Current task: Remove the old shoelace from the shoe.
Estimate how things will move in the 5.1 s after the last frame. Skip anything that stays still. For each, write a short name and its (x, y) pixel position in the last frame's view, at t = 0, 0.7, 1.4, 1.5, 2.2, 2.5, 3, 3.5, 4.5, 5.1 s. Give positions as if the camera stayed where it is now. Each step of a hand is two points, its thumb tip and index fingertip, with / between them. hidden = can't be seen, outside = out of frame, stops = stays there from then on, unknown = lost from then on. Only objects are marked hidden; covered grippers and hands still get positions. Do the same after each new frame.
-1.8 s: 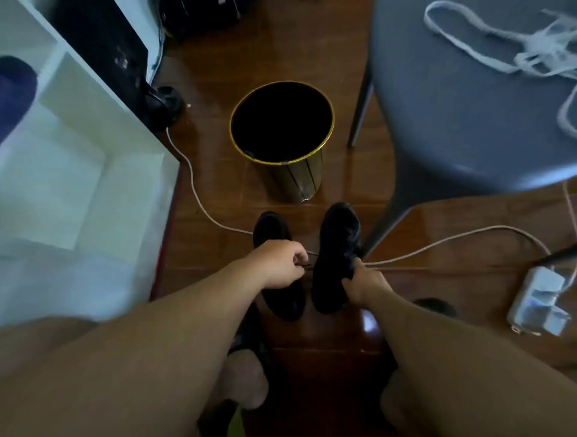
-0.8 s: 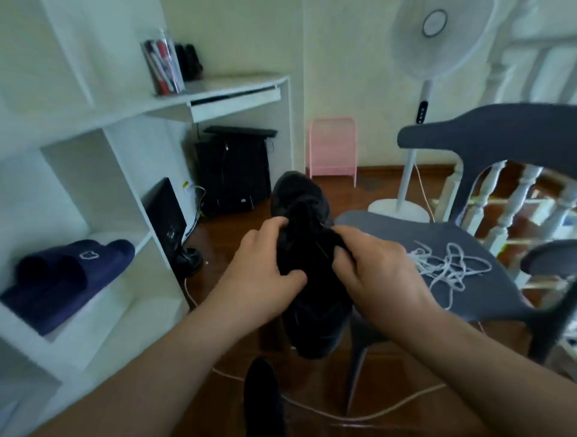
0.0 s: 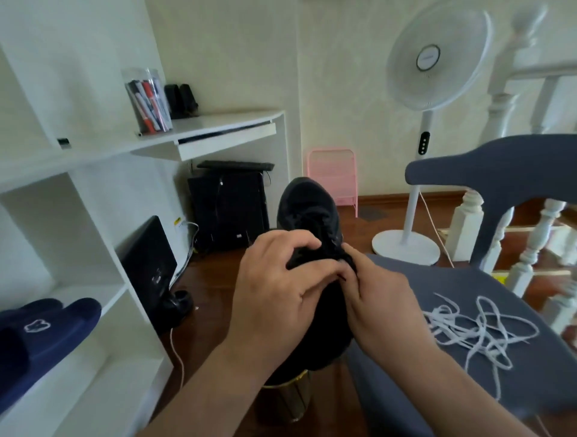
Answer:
black sneaker: (323, 284) (369, 274) (355, 298) (359, 296) (306, 337) (312, 305) (323, 280) (298, 328) (304, 355) (277, 318)
black shoelace: (317, 231) (373, 244) (367, 356) (328, 336) (307, 295) (318, 281) (326, 263) (314, 289) (308, 302) (333, 317)
left hand: (328, 265)/(334, 259) (351, 273)/(361, 251) (358, 376)/(362, 370) (348, 368)/(338, 369) (305, 319)/(304, 288) (292, 306)/(271, 306) (295, 291)/(282, 286) (283, 284)/(272, 302) (298, 300)/(286, 323) (250, 274)/(246, 299)
right hand: (342, 260)/(336, 237) (405, 267)/(387, 249) (388, 283)/(374, 286) (392, 281)/(379, 282) (338, 312)/(320, 285) (360, 293)/(342, 281) (371, 286)/(353, 267) (329, 293)/(321, 282) (305, 310)/(313, 317) (367, 282)/(366, 291)

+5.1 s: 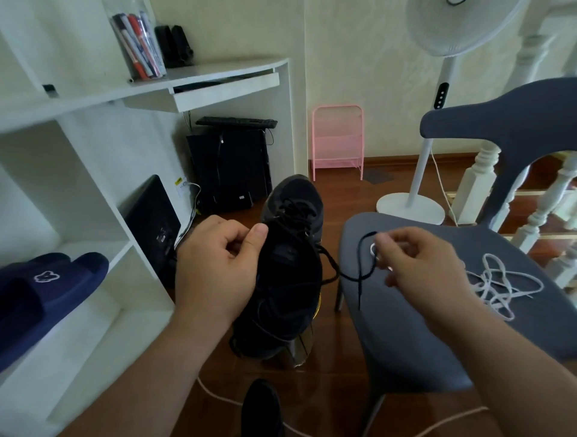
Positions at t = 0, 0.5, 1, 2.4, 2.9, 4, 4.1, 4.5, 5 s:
black sneaker: (285, 267) (304, 262) (309, 288) (319, 286) (323, 279) (326, 244) (314, 250) (316, 290) (319, 286)
black shoelace: (341, 268) (334, 244) (329, 255) (321, 247) (304, 250) (304, 212) (311, 211) (340, 249) (357, 260)
left hand: (257, 223)/(254, 248) (280, 236)/(274, 251) (311, 258)/(303, 250) (316, 249)/(320, 261) (291, 301)/(281, 314) (300, 256)/(283, 265) (284, 244)/(277, 260) (298, 255)/(284, 275) (295, 248)/(279, 275)
right hand: (378, 234)/(376, 243) (324, 272)/(337, 270) (333, 267)/(328, 260) (346, 262)/(349, 273) (361, 255)/(356, 264) (382, 239)/(373, 250) (357, 254)/(358, 259) (338, 273)/(338, 259) (370, 259)/(360, 248)

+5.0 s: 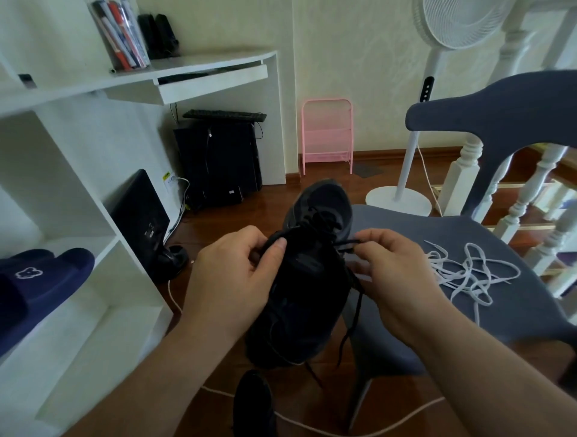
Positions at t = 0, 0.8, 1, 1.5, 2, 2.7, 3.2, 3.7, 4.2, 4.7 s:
black sneaker: (305, 274) (294, 278) (296, 279) (290, 275) (298, 289) (284, 272) (291, 281) (287, 276) (309, 261) (309, 279)
black shoelace: (343, 249) (340, 258) (320, 241) (343, 253) (322, 251) (342, 263) (327, 253) (305, 230) (290, 221) (285, 233)
left hand: (281, 237)/(265, 265) (273, 238)/(257, 264) (279, 243)/(262, 268) (264, 237)/(249, 263) (282, 252)/(263, 275) (255, 233)/(239, 263) (266, 242)/(247, 271) (261, 238)/(245, 267) (270, 263)/(293, 231) (283, 255)/(288, 259)
right hand: (355, 248)/(346, 238) (364, 239)/(361, 228) (322, 258)/(316, 251) (381, 240)/(380, 255) (316, 272)/(321, 269) (392, 243)/(389, 242) (327, 262)/(323, 257) (323, 247)/(342, 261) (337, 242)/(343, 255) (334, 242)/(340, 260)

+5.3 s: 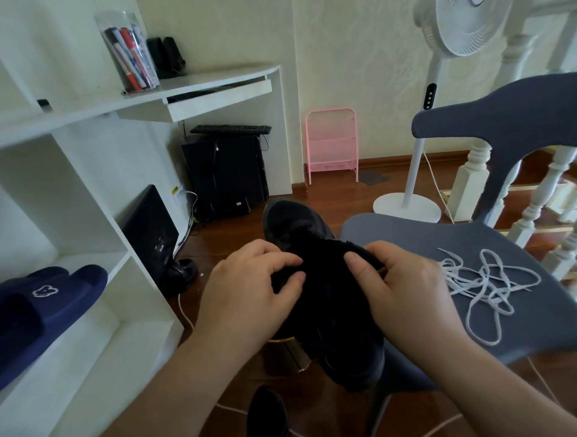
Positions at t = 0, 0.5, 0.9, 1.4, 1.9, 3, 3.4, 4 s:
black sneaker: (328, 292) (332, 283) (326, 291) (335, 283) (327, 283) (315, 299) (316, 296) (339, 282)
black shoelace: (299, 250) (279, 257) (295, 250) (285, 266) (299, 242) (301, 254) (293, 251) (305, 287)
left hand: (304, 269)/(306, 257) (253, 238)/(265, 261) (301, 263)/(303, 261) (245, 230)/(263, 247) (289, 250)/(297, 259) (310, 268)/(309, 266) (287, 253)/(288, 284) (275, 295)/(264, 314)
right hand: (351, 255)/(356, 270) (366, 247)/(365, 265) (353, 255)/(356, 272) (366, 247)/(365, 264) (359, 252)/(359, 264) (337, 267)/(339, 277) (345, 264)/(344, 268) (372, 249)/(370, 256)

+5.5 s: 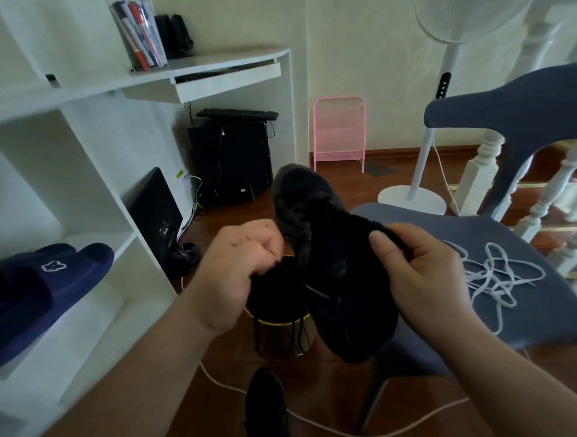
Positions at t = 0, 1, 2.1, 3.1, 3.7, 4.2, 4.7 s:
black sneaker: (335, 263) (320, 289) (335, 296) (333, 307) (319, 285) (325, 295) (336, 300)
black shoelace: (288, 274) (339, 237) (354, 237) (333, 249) (387, 296) (342, 240) (363, 240)
left hand: (274, 256)/(266, 274) (305, 249)/(289, 273) (314, 251)/(293, 279) (318, 254)/(297, 283) (288, 237)/(270, 267) (303, 248)/(281, 277) (304, 245)/(288, 275)
right hand: (376, 234)/(371, 236) (342, 261)/(349, 259) (365, 257)/(360, 238) (332, 264)/(333, 253) (411, 252)/(417, 267) (348, 252)/(345, 250) (369, 236)/(371, 241)

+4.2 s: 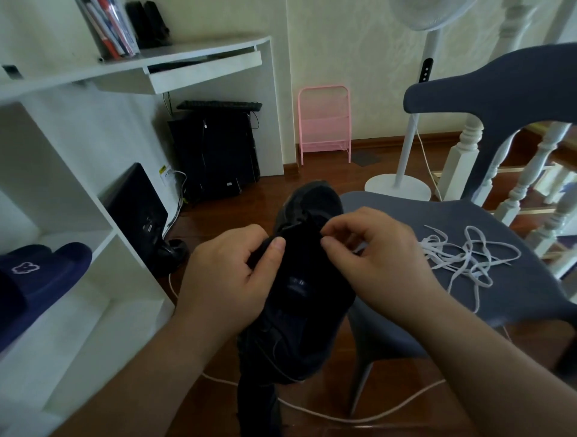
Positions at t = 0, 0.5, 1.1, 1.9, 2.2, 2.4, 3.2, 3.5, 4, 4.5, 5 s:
black sneaker: (301, 283) (311, 288) (309, 301) (305, 300) (303, 290) (300, 290) (304, 294) (284, 280) (284, 275) (311, 263) (295, 293)
black shoelace: (317, 227) (341, 226) (310, 243) (309, 240) (359, 258) (352, 248) (332, 236) (342, 253) (304, 225) (282, 217) (291, 241)
left hand: (277, 236)/(256, 267) (278, 233)/(263, 265) (295, 248)/(274, 278) (291, 246)/(270, 273) (276, 234)/(253, 268) (277, 237)/(252, 270) (279, 238)/(260, 267) (254, 225)/(236, 258) (256, 225)/(242, 258) (283, 274)/(281, 239) (293, 246)/(292, 251)
right hand: (324, 239)/(320, 237) (346, 223)/(348, 228) (311, 249)/(325, 252) (304, 251)/(314, 245) (366, 232)/(372, 241) (374, 242)/(376, 241) (330, 239)/(339, 248) (358, 259)/(368, 261) (301, 256)/(319, 260) (339, 225)/(336, 240) (303, 248)/(305, 259)

